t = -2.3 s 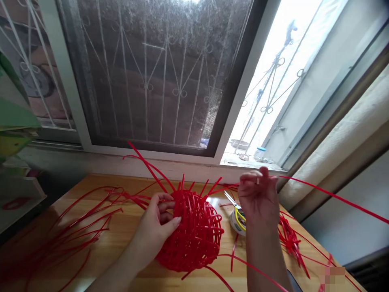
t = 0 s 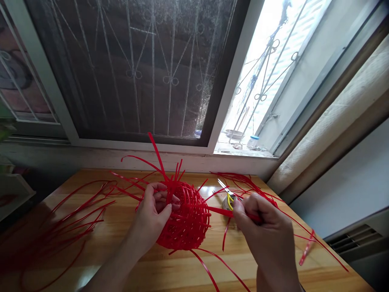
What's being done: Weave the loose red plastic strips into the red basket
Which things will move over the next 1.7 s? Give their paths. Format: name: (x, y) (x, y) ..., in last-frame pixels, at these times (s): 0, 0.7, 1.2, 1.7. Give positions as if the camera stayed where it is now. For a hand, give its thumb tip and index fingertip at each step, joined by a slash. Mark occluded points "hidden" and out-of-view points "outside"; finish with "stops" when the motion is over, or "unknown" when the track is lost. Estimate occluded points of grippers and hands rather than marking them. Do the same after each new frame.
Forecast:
red woven basket: (184, 217) (173, 212) (165, 214) hidden
long red plastic strip: (227, 213) (197, 204) (151, 192) (138, 203)
left hand: (174, 202)/(165, 190) (166, 196)/(155, 184) (162, 195)/(150, 179) unknown
right hand: (235, 202)/(259, 226) (195, 199)/(207, 212) (164, 188)/(167, 193) (146, 201)/(142, 200)

